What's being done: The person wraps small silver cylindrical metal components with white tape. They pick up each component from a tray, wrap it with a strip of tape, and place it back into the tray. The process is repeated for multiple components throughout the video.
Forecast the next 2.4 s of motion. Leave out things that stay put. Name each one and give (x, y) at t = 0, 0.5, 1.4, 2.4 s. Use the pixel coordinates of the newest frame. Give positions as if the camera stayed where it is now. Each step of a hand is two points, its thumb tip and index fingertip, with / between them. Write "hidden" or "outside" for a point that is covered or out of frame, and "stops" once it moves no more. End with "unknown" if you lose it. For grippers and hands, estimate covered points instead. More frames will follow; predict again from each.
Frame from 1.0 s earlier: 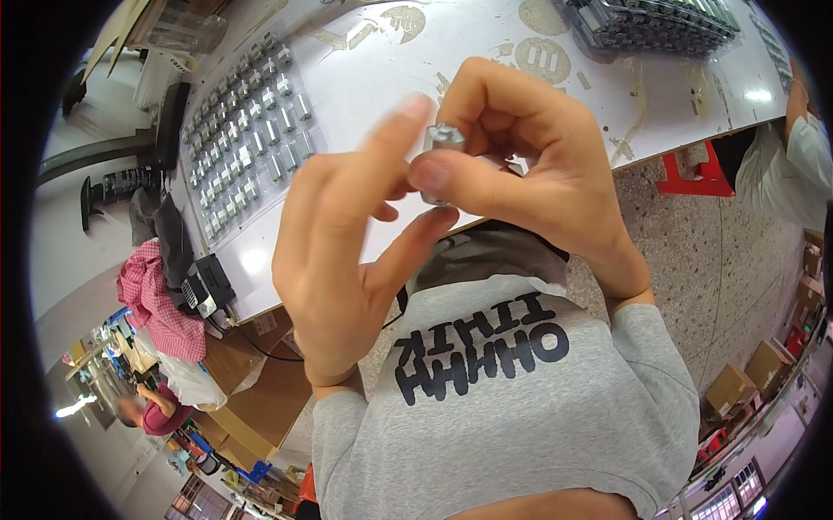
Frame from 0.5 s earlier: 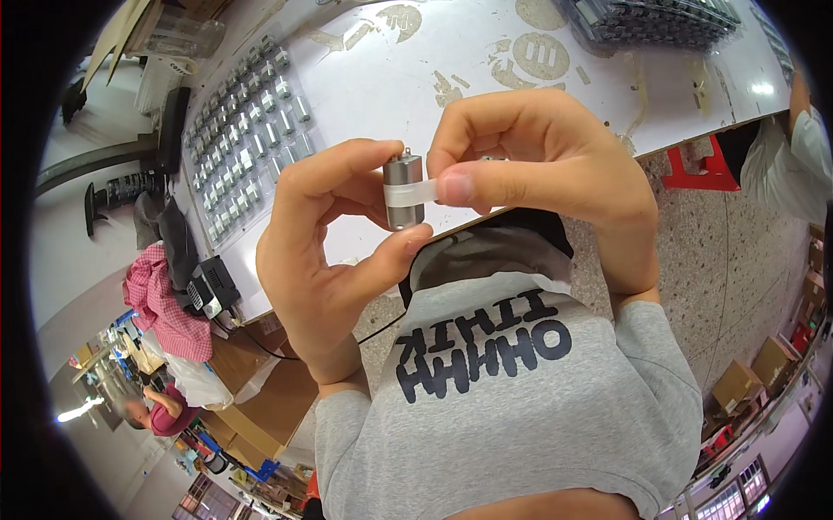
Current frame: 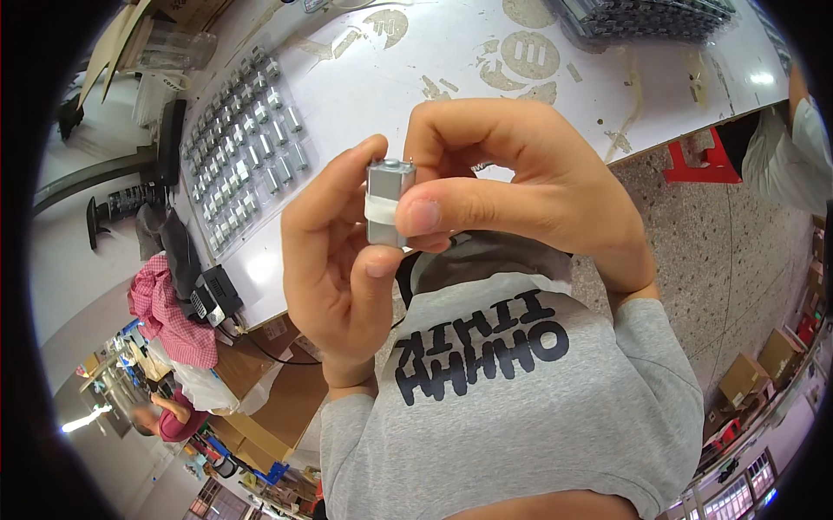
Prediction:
silver metal cylinder with white tape: (389, 203) (383, 212) (386, 222) (340, 209)
left hand: (385, 257)/(341, 143) (423, 228)/(359, 155) (439, 230)/(372, 169) (319, 196)/(347, 200)
right hand: (410, 232)/(439, 217) (404, 214)/(408, 199) (425, 227)/(445, 221) (432, 290)/(428, 271)

